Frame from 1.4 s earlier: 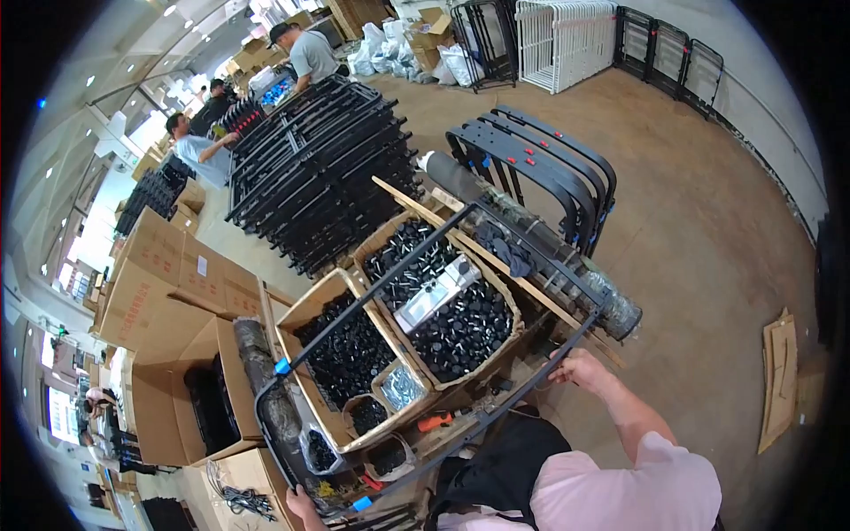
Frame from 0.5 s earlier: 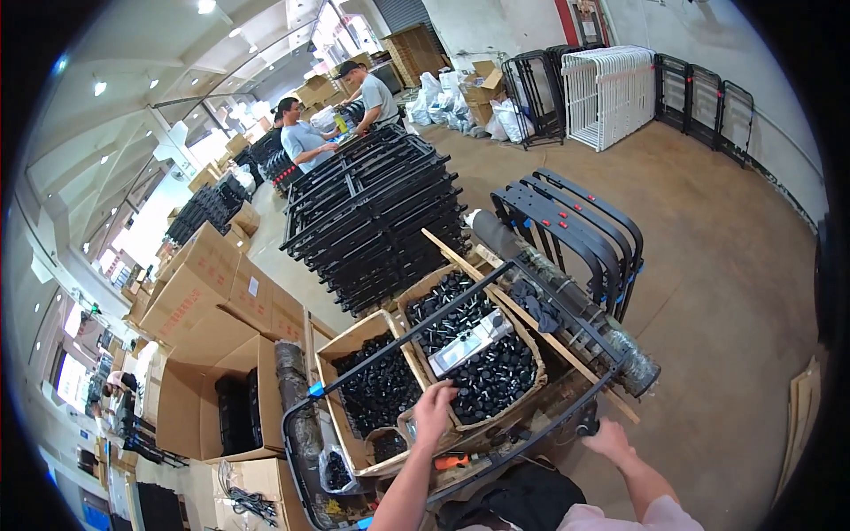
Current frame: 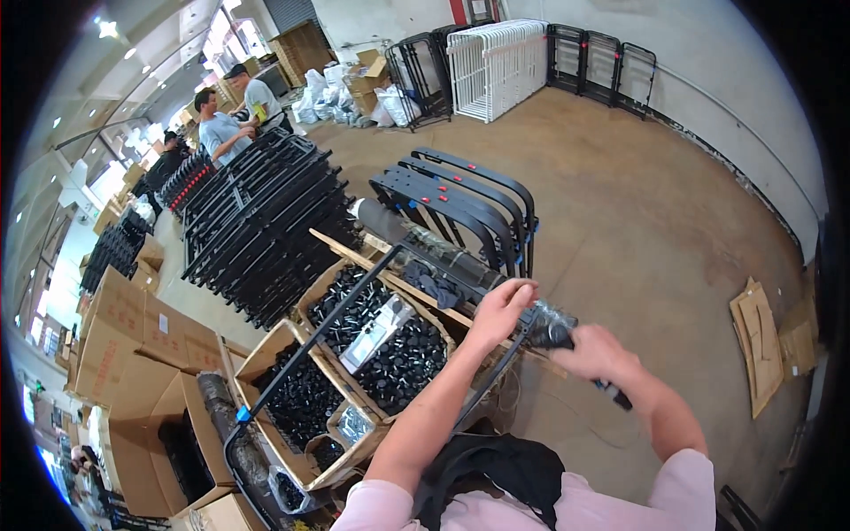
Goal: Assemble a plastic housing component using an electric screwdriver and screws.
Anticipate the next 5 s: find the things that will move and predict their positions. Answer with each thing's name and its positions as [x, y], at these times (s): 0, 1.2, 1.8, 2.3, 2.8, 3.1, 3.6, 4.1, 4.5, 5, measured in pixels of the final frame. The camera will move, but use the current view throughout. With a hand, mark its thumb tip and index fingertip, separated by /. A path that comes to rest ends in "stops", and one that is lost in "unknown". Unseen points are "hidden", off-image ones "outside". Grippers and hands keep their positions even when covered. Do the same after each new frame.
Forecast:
pneumatic drill with air hose: [563, 339] [554, 314] [561, 313] [467, 251] [389, 207] [387, 207] [391, 213] [394, 210] [385, 206] [298, 301]
left hand: [527, 287]/[537, 286] [557, 297]/[557, 298] [566, 301]/[563, 299] [470, 239]/[471, 239] [385, 193]/[389, 194] [386, 195]/[390, 196] [389, 203]/[392, 203] [390, 197]/[394, 199] [381, 196]/[387, 199] [291, 286]/[304, 289]
right hand: [559, 356]/[571, 352] [548, 324]/[558, 317] [557, 332]/[562, 329] [468, 271]/[482, 277] [390, 218]/[403, 224] [392, 219]/[406, 225] [397, 228]/[407, 234] [403, 230]/[406, 231] [396, 228]/[400, 228] [296, 321]/[311, 322]

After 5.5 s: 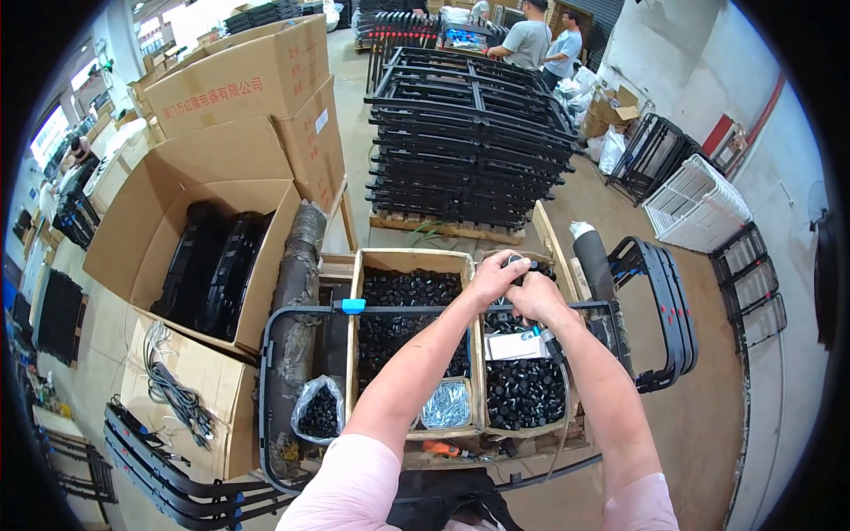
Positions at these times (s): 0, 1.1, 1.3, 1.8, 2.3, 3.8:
pneumatic drill with air hose: [519, 275] [512, 277] [514, 276] [552, 385] [541, 485] [532, 493]
left hand: [526, 262]/[526, 266] [521, 267]/[520, 270] [523, 264]/[522, 269] [566, 378]/[562, 378] [556, 481]/[550, 479] [546, 496]/[543, 488]
right hand: [510, 290]/[517, 307] [506, 303]/[506, 307] [505, 301]/[507, 304] [540, 409]/[546, 413] [529, 504]/[539, 505] [517, 510]/[523, 498]

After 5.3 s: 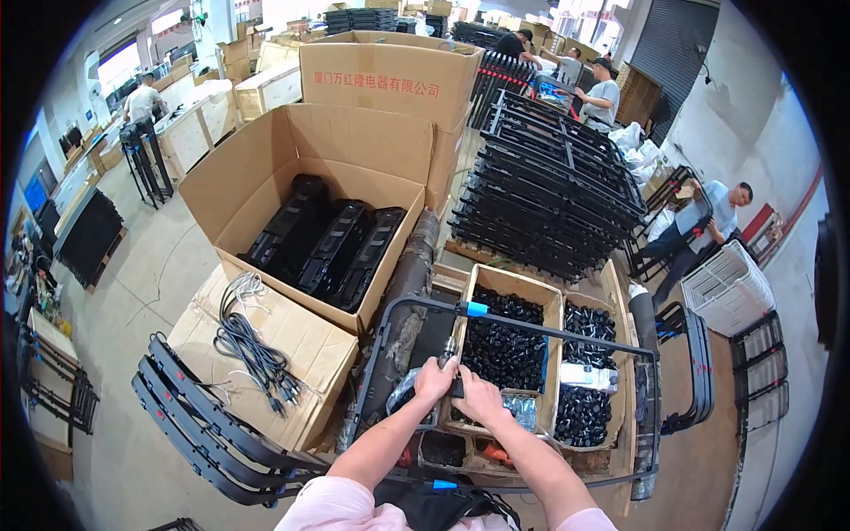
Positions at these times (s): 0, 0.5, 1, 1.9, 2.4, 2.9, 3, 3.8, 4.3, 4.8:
pneumatic drill with air hose: [452, 374] [454, 369] [460, 366] [456, 366] [458, 377] [467, 373] [468, 373] [469, 368] stops
left hand: [456, 360]/[440, 370] [457, 353]/[440, 363] [462, 350]/[441, 356] [462, 351]/[439, 355] [463, 363]/[440, 364] [472, 361]/[451, 360] [472, 361]/[451, 360] [475, 358]/[453, 355] [477, 356]/[454, 351] [478, 349]/[455, 347]
right hand: [455, 401]/[464, 369] [458, 395]/[467, 363] [458, 391]/[471, 355] [457, 390]/[463, 370] [461, 401]/[465, 378] [469, 397]/[480, 368] [469, 397]/[480, 368] [473, 393]/[483, 362] stops

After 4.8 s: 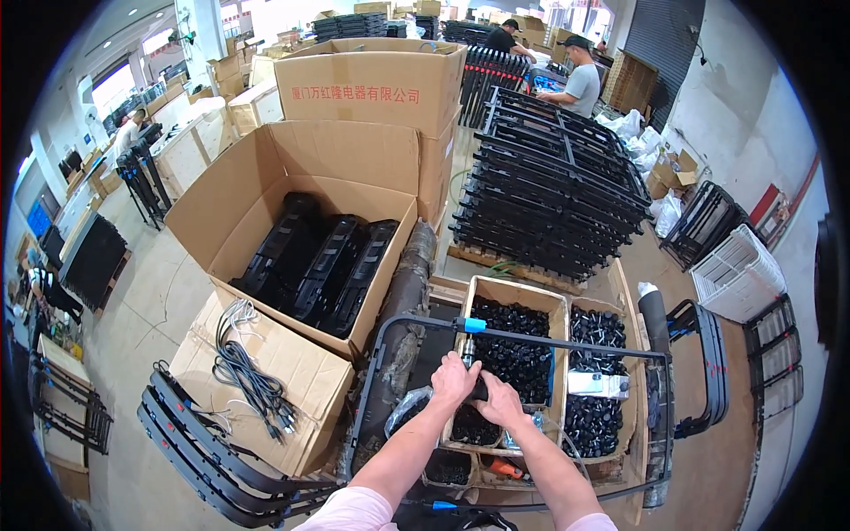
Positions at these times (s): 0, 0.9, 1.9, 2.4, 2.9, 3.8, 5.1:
pneumatic drill with air hose: [474, 378] [475, 383] [467, 515] outside outside stops
left hand: [479, 365]/[456, 363] [480, 372]/[455, 368] [475, 505]/[461, 500] outside [420, 525]/[414, 528] stops
right hand: [476, 403]/[484, 373] [477, 411]/[480, 388] outside/[477, 517] outside outside outside/[441, 524] outside

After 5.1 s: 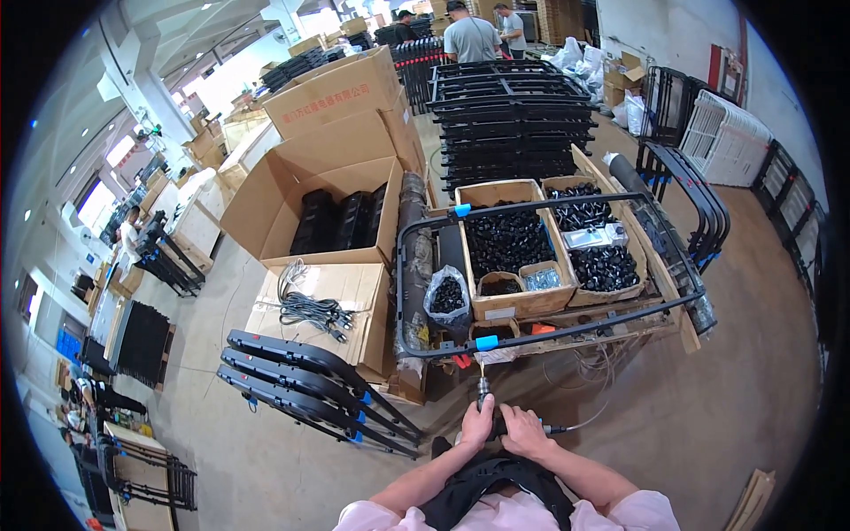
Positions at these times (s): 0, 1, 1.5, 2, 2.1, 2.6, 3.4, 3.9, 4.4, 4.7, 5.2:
pneumatic drill with air hose: [491, 416] [495, 411] [495, 411] [498, 408] [499, 406] [497, 401] [493, 407] [538, 410] [630, 338] [631, 320] [637, 321]
left hand: [489, 395]/[486, 407] [490, 390]/[488, 402] [491, 390]/[490, 401] [493, 386]/[490, 398] [495, 384]/[490, 396] [493, 378]/[486, 389] [489, 388]/[486, 398] [528, 402]/[518, 406] [596, 300]/[594, 300] [586, 299]/[585, 294] [585, 282]/[582, 280]
right hand: [505, 436]/[504, 411] [507, 431]/[509, 401] [510, 430]/[510, 400] [512, 426]/[513, 394] [513, 424]/[515, 392] [510, 420]/[509, 393] [505, 426]/[502, 408] [539, 428]/[547, 406] [625, 355]/[636, 341] [629, 337]/[636, 322] [644, 353]/[643, 358]

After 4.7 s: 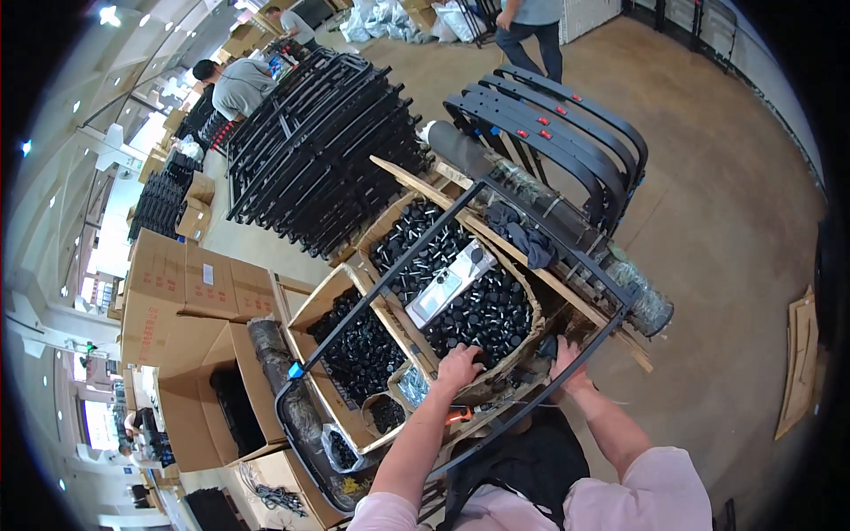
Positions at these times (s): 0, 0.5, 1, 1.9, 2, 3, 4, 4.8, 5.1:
black round-headed screw foot: hidden [468, 350] [464, 260] [475, 186] stops
black round-headed screw foot: hidden hidden hidden [569, 343] [571, 342] [636, 319] stops
left hand: [480, 361]/[477, 351] [466, 347]/[464, 342] [462, 263]/[463, 255] [472, 188]/[475, 176] stops
right hand: [557, 362]/[561, 336] [569, 412]/[574, 409] [512, 334]/[515, 330] [565, 356]/[563, 342] [568, 355]/[567, 339] [635, 331]/[636, 314] [623, 323]/[641, 312] [643, 330]/[645, 321] [642, 331]/[645, 323]

